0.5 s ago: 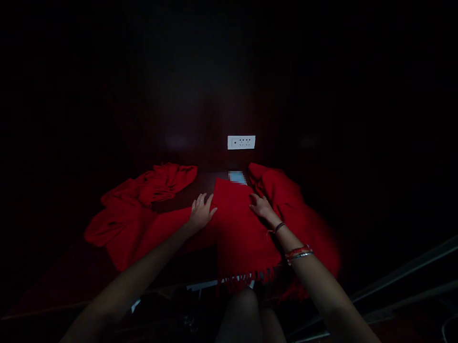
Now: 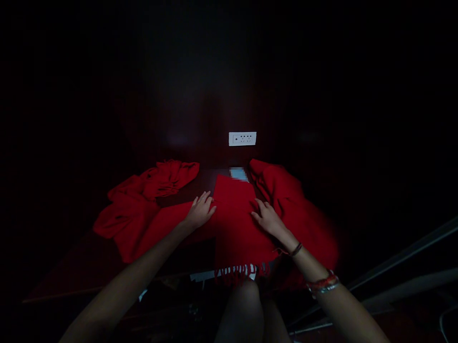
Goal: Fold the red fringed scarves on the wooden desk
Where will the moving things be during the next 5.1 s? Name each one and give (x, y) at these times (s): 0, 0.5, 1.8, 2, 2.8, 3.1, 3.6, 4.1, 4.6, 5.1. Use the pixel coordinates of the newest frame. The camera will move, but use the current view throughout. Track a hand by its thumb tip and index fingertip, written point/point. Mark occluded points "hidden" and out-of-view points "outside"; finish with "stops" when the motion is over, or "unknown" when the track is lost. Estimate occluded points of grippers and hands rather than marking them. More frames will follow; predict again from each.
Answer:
red fringed scarf: (226, 217) (229, 222) (226, 214) (222, 221) (223, 220) (230, 226) (229, 223) (225, 221) (220, 221) (226, 218)
left hand: (216, 207)/(215, 199) (230, 210)/(228, 198) (216, 195)/(211, 185) (214, 212)/(206, 202) (217, 205)/(212, 194) (232, 216)/(226, 199) (223, 212)/(211, 194) (216, 207)/(205, 193) (202, 203)/(198, 192) (171, 210)/(171, 199)
right hand: (251, 213)/(253, 200) (255, 208)/(256, 198) (226, 195)/(223, 190) (219, 200)/(215, 194) (237, 215)/(237, 203) (251, 198)/(251, 192) (260, 214)/(255, 206) (232, 205)/(235, 200) (217, 198)/(219, 196) (255, 199)/(255, 191)

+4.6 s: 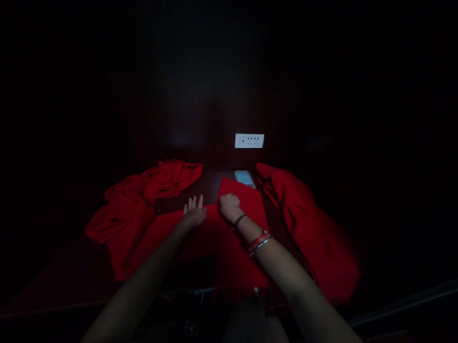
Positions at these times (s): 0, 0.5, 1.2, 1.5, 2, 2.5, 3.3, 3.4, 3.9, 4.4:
red fringed scarf: (223, 229) (230, 226) (217, 237) (213, 235) (213, 235) (217, 233) (228, 231) (229, 231) (236, 228) (240, 224)
left hand: (205, 207)/(201, 196) (171, 214)/(171, 202) (212, 211)/(212, 201) (205, 212)/(207, 202) (203, 212)/(205, 203) (208, 214)/(211, 205) (223, 213)/(224, 208) (230, 213)/(229, 211) (241, 205)/(244, 205) (242, 210)/(239, 207)
right hand: (221, 203)/(223, 202) (263, 206)/(262, 197) (225, 213)/(217, 204) (227, 213)/(223, 207) (240, 212)/(232, 210) (247, 216)/(238, 213) (263, 227)/(260, 224) (259, 220)/(260, 212) (263, 211)/(264, 201) (269, 198)/(266, 187)

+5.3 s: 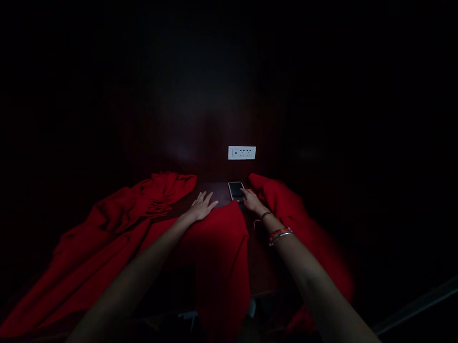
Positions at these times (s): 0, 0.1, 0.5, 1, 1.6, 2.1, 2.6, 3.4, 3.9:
red fringed scarf: (215, 236) (215, 236) (215, 236) (215, 235) (217, 241) (218, 237) (221, 236) (228, 238) (224, 236)
left hand: (217, 202)/(211, 193) (222, 195)/(216, 188) (225, 192)/(220, 188) (210, 210)/(210, 204) (217, 224)/(220, 215) (215, 221)/(218, 212) (215, 221)/(218, 212) (222, 226)/(224, 216) (217, 222)/(217, 211)
right hand: (245, 199)/(241, 190) (244, 195)/(242, 185) (245, 194)/(243, 186) (238, 225)/(244, 213) (241, 246)/(231, 241) (252, 253)/(252, 261) (267, 269)/(255, 263) (280, 277)/(253, 253) (267, 251)/(244, 244)

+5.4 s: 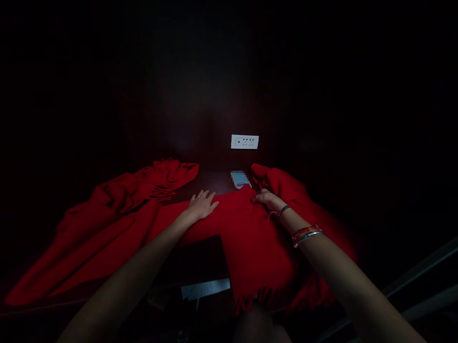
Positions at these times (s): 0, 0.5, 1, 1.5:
red fringed scarf: (230, 217) (221, 216) (211, 214) (211, 213)
left hand: (219, 203)/(215, 194) (198, 177)/(202, 178) (205, 198)/(199, 188) (205, 197)/(207, 193)

